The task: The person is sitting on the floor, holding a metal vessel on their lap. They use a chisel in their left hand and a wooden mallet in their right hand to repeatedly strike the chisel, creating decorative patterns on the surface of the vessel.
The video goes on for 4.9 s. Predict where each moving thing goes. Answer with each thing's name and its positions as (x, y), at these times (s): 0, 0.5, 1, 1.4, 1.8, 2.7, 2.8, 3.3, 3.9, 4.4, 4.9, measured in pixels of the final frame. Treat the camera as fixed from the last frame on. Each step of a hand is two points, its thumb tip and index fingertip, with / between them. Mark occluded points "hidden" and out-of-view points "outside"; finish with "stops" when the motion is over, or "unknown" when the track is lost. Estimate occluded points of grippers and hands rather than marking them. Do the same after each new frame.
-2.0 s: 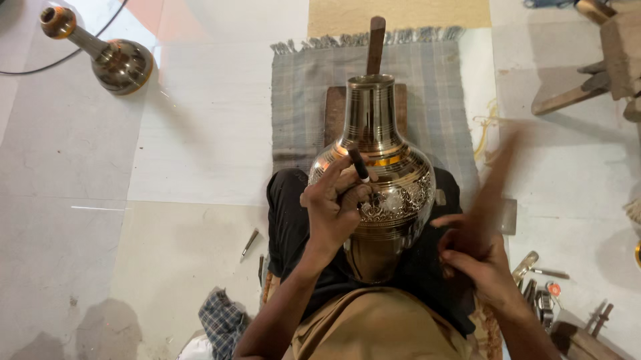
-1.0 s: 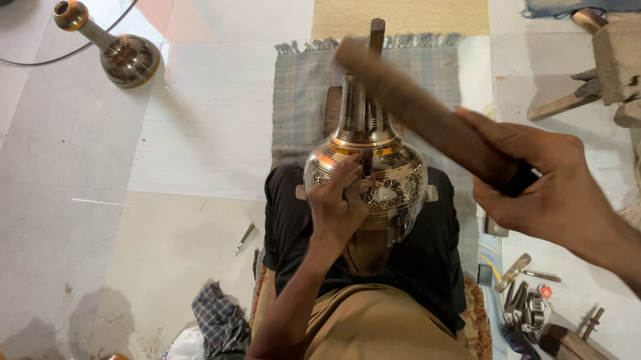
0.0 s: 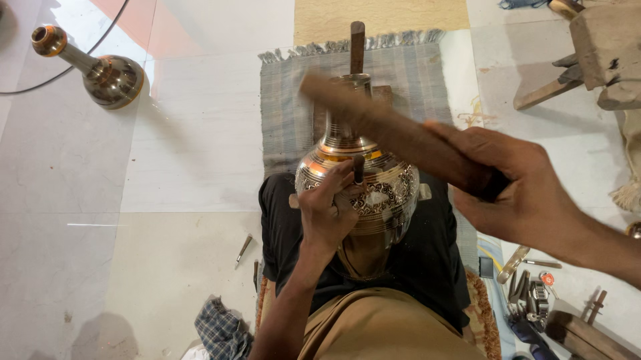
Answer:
wooden mallet stick: (401, 137) (394, 160) (413, 152) (419, 155) (434, 158) (421, 152) (420, 139) (459, 128) (490, 209) (485, 179) (471, 180)
small engraving chisel: (359, 172) (363, 182) (364, 174) (368, 174) (376, 176) (373, 175) (373, 172) (345, 163) (398, 191) (400, 192) (403, 196)
left hand: (342, 182)/(352, 159) (343, 189)/(355, 157) (345, 183)/(359, 159) (346, 183)/(361, 162) (346, 187)/(370, 163) (351, 181)/(369, 155) (351, 181)/(370, 157) (348, 167)/(351, 153) (364, 190)/(398, 176) (362, 193)/(399, 178) (371, 194)/(406, 181)
right hand: (447, 188)/(422, 110) (464, 196)/(415, 140) (464, 201)/(440, 134) (471, 198)/(450, 134) (474, 211)/(462, 145) (486, 185)/(449, 136) (482, 174)/(457, 121) (487, 186)/(494, 135) (453, 266)/(465, 248) (473, 234)/(484, 219) (471, 236)/(482, 221)

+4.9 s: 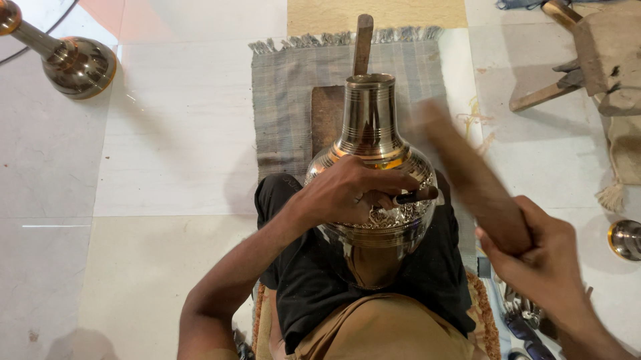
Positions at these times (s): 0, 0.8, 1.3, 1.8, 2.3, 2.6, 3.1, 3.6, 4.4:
wooden mallet stick: (476, 180) (516, 195) (476, 217) (517, 235) (569, 223) (461, 201) (465, 197) (492, 205) (488, 219)
small engraving chisel: (413, 197) (414, 204) (415, 210) (421, 214) (419, 197) (411, 196) (413, 198) (422, 197) (422, 199)
left hand: (378, 195)/(417, 182) (375, 197)/(419, 191) (388, 202)/(425, 201) (385, 204)/(426, 200) (389, 196)/(425, 182) (376, 193)/(416, 186) (375, 188)/(414, 190) (390, 198)/(425, 188) (392, 196)/(427, 193)
right hand: (476, 235)/(487, 221) (482, 251)/(492, 239) (478, 266)/(486, 252) (480, 271)/(489, 262) (483, 257)/(495, 249) (485, 255)/(488, 235) (481, 261)/(489, 239) (465, 265)/(477, 250) (473, 246)/(486, 241)

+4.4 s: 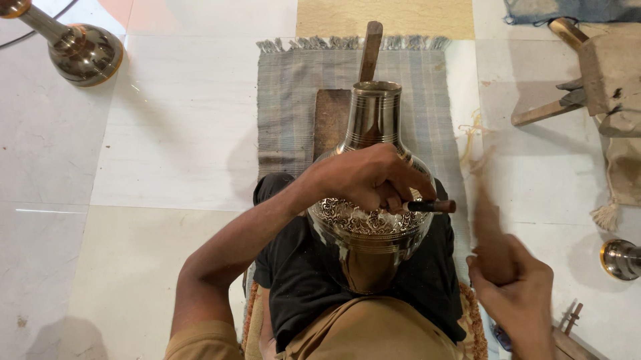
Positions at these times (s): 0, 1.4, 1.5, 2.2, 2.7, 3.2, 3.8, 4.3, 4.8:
wooden mallet stick: (490, 230) (458, 237) (516, 263) (463, 227) (469, 223) (457, 228) (491, 229) (466, 233) (547, 273)
small engraving chisel: (427, 206) (416, 218) (420, 222) (419, 210) (425, 196) (427, 217) (433, 217) (427, 221) (428, 227)
engraved wide-mouthed metal vase: (372, 191) (375, 194) (377, 196) (377, 192) (384, 194) (381, 193) (386, 191) (382, 189) (380, 188)
left hand: (396, 201)/(432, 201) (391, 203)/(428, 211) (383, 201)/(429, 210) (382, 196)/(429, 199) (395, 189)/(435, 182) (400, 206)/(435, 206) (387, 197)/(442, 203) (401, 209)/(437, 214) (401, 211)/(436, 218)
right hand: (473, 256)/(486, 252) (455, 283)/(466, 271) (454, 281)/(471, 269) (459, 273)/(468, 266) (466, 277)/(476, 267) (438, 281)/(450, 272) (468, 269)/(478, 261) (463, 277)/(475, 268) (456, 278)/(468, 276)

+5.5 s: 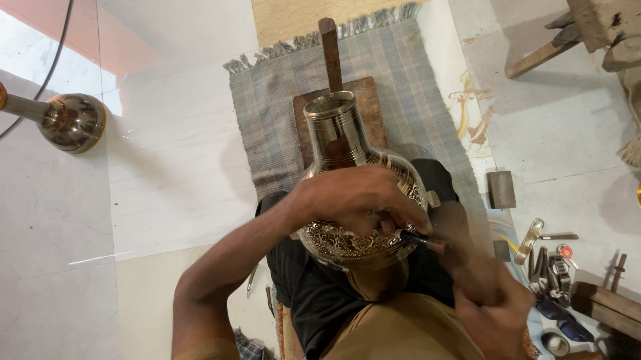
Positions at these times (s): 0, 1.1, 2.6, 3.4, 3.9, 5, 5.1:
wooden mallet stick: (466, 252) (487, 289) (336, 221) (318, 230) (290, 241) (292, 249) (323, 233)
small engraving chisel: (420, 240) (422, 243) (334, 249) (343, 254) hidden hidden hidden
engraved wide-mouthed metal vase: (361, 200) (362, 200) (354, 201) (351, 194) (341, 185) (345, 188) (357, 185)
left hand: (392, 223)/(428, 228) (389, 227)/(429, 231) (335, 235)/(326, 228) (346, 250)/(341, 232) (348, 242)/(347, 234) (352, 249)/(343, 231) (354, 241)/(353, 242)
right hand: (461, 273)/(477, 269) (455, 272)/(473, 268) (447, 246)/(413, 189) (425, 228)/(404, 190) (419, 223)/(382, 170) (426, 238)/(396, 187) (428, 244)/(405, 189)

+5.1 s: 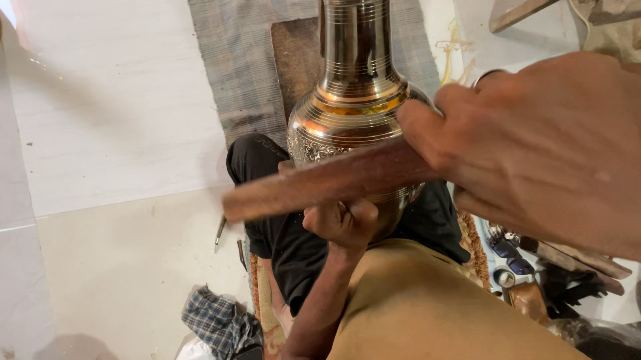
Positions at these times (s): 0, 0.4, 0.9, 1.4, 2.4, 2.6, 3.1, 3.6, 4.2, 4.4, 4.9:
wooden mallet stick: (335, 178) (323, 181) (351, 172) (364, 137) (350, 151) (320, 134) (413, 76) (353, 118) (340, 125) (339, 131) (314, 125)
small engraving chisel: hidden hidden hidden (344, 181) hidden hidden (342, 150) (347, 162) (348, 167) (351, 166) hidden
engraved wide-mouthed metal vase: (361, 127) (358, 125) (355, 128) (353, 129) (343, 127) (345, 129) (351, 137) (372, 128) stops
left hand: (358, 190)/(348, 192) (351, 192)/(348, 191) (353, 189)/(349, 196) (338, 179)/(341, 170) (338, 190)/(341, 175) (333, 187)/(334, 160) (335, 161)/(332, 131) (334, 167)/(337, 143) (339, 165)/(348, 151) (339, 165)/(343, 149) (335, 171)/(338, 146)
right hand: (467, 186)/(442, 127) (469, 169)/(446, 127) (494, 172)/(467, 126) (497, 137)/(461, 101) (471, 134)/(442, 102) (449, 138)/(432, 104) (436, 182)/(431, 151) (479, 170)/(454, 114) (499, 147)/(487, 98) (495, 152)/(487, 111) (483, 160)/(479, 113)

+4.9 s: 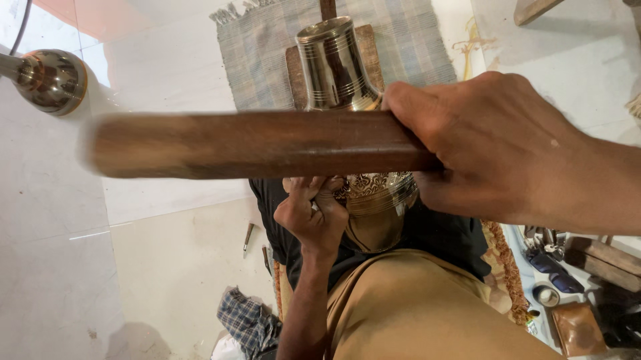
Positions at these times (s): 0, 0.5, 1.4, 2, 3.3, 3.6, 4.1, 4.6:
wooden mallet stick: (265, 145) (323, 156) (321, 150) (365, 149) (342, 141) (358, 80) (404, 32) (310, 81)
engraved wide-mouthed metal vase: (350, 142) (355, 142) (357, 146) (358, 145) (361, 148) (362, 146) (366, 144) (360, 149)
left hand: (320, 182)/(313, 160) (319, 182)/(321, 161) (317, 191)/(327, 165) (321, 187)/(339, 163) (337, 158)/(339, 155) (333, 156)/(339, 134) (332, 155)/(335, 133) (330, 162)/(333, 136)
right hand: (433, 165)/(419, 120) (452, 165)/(439, 132) (472, 174)/(464, 145) (465, 176)/(462, 145) (471, 150)/(449, 119) (409, 161)/(418, 135) (423, 131)/(423, 107) (451, 149)/(441, 129)

